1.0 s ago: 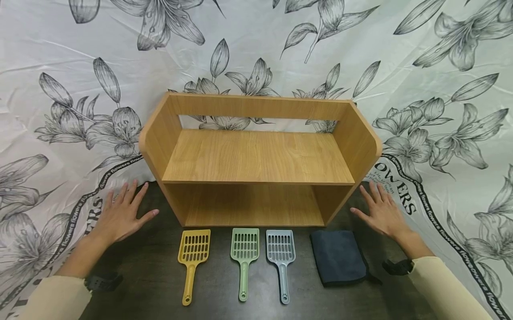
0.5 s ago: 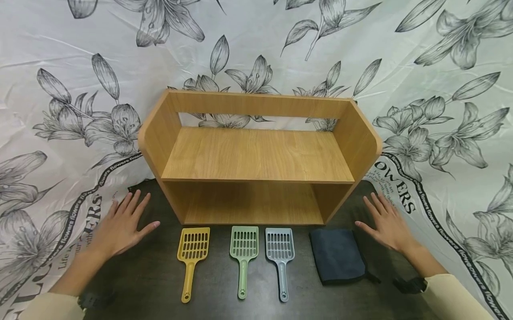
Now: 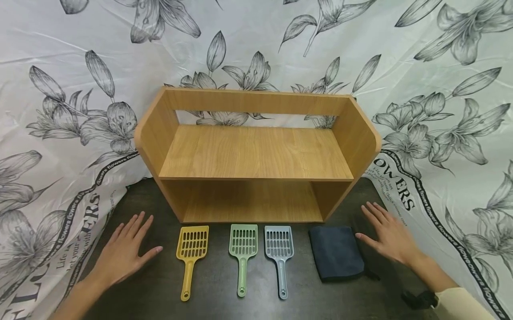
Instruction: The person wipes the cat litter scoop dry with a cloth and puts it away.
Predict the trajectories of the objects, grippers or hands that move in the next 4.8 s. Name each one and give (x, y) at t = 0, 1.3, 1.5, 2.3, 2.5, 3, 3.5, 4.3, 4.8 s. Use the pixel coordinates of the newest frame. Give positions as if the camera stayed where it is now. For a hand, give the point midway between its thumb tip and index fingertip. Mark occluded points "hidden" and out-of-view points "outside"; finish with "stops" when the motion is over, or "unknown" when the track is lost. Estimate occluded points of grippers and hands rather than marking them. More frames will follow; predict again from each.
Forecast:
yellow litter scoop: (192, 250) (192, 250) (192, 250) (194, 247) (195, 247) (195, 248) (199, 242) (232, 228) (250, 233)
dark blue-grey cloth: (337, 252) (337, 252) (337, 252) (337, 252) (337, 252) (333, 247) (329, 237) (314, 227) (293, 217)
left hand: (154, 234) (184, 272) (186, 273) (184, 268) (183, 267) (178, 265) (181, 258) (212, 236) (230, 237)
right hand: (358, 223) (324, 267) (323, 270) (318, 270) (320, 269) (324, 259) (330, 244) (321, 223) (296, 214)

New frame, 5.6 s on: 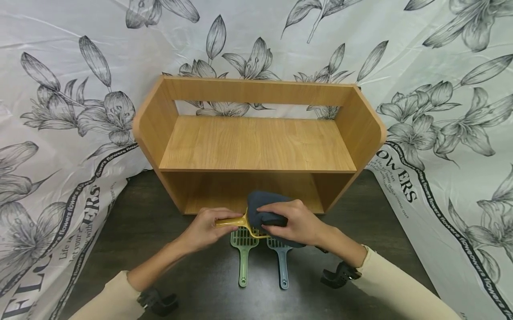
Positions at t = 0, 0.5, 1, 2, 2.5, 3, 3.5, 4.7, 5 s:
yellow litter scoop: (243, 221) (246, 222) (251, 222) (249, 221) (246, 229) (258, 234) (254, 230) (257, 227) (253, 224)
dark blue-grey cloth: (273, 216) (275, 221) (285, 218) (284, 219) (295, 215) (272, 203) (266, 202) (270, 201) (287, 212)
left hand: (238, 224) (237, 225) (233, 226) (230, 223) (223, 229) (234, 234) (231, 230) (234, 227) (230, 226)
right hand: (259, 220) (267, 229) (278, 210) (281, 221) (298, 203) (278, 195) (275, 200) (276, 198) (286, 199)

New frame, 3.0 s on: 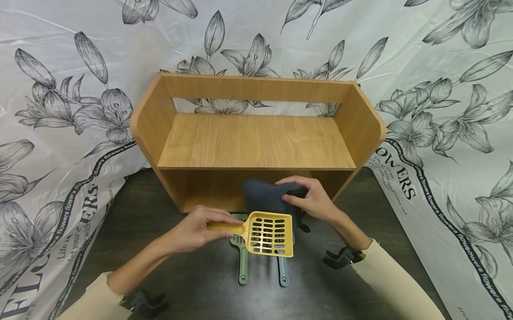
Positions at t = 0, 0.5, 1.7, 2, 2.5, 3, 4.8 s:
yellow litter scoop: (258, 232) (254, 228) (256, 225) (252, 223) (249, 217) (258, 219) (256, 222)
dark blue-grey cloth: (272, 201) (266, 200) (269, 199) (286, 210) (287, 228) (263, 242) (258, 246)
left hand: (234, 232) (231, 228) (234, 226) (230, 224) (226, 219) (234, 222) (234, 222)
right hand: (278, 193) (275, 198) (276, 196) (285, 197) (287, 204) (275, 204) (273, 205)

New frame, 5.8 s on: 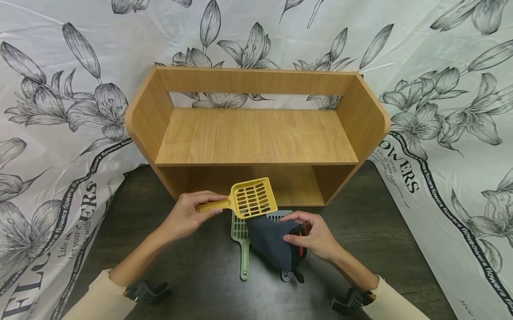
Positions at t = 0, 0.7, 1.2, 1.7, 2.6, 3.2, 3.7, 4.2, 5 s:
yellow litter scoop: (242, 201) (251, 202) (254, 202) (247, 202) (250, 200) (240, 199) (234, 186) (215, 149) (203, 127)
dark blue-grey cloth: (275, 241) (262, 239) (257, 237) (272, 232) (257, 233) (283, 227) (296, 228) (311, 228) (316, 228)
left hand: (222, 207) (229, 209) (233, 210) (225, 209) (229, 206) (217, 206) (208, 196) (192, 160) (187, 131)
right hand: (280, 231) (275, 233) (277, 224) (293, 214) (277, 219) (301, 213) (313, 213) (328, 214) (333, 214)

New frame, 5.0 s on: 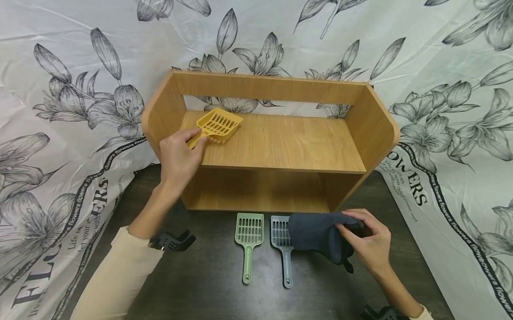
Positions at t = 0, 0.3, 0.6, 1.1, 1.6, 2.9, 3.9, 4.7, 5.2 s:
yellow litter scoop: (214, 130) (214, 127) (213, 123) (206, 123) stops
left hand: (200, 133) (201, 132) (201, 131) (197, 135) (198, 132) (240, 207) (251, 249) (241, 249) (226, 239)
right hand: (340, 221) (342, 224) (343, 225) (342, 226) (340, 226) (351, 219) (350, 219) (347, 219) (346, 220)

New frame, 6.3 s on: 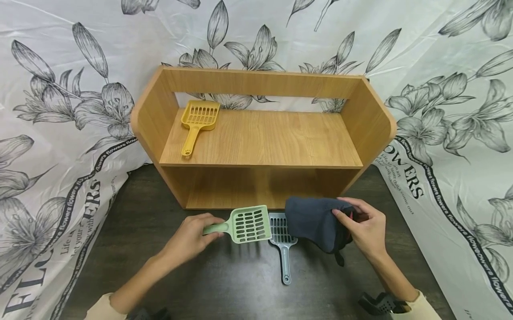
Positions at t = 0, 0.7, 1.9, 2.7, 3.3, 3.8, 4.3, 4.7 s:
green litter scoop: (242, 226) (271, 237) (262, 233) (267, 236) (256, 225) (265, 224) (263, 226) (258, 222)
dark blue-grey cloth: (317, 221) (291, 206) (287, 207) (274, 209) (295, 216) (268, 233) (262, 238) (274, 246)
left hand: (222, 232) (249, 237) (239, 234) (244, 236) (232, 228) (241, 227) (240, 228) (234, 226)
right hand: (336, 207) (306, 195) (298, 198) (286, 203) (299, 199) (284, 203) (281, 208) (290, 208)

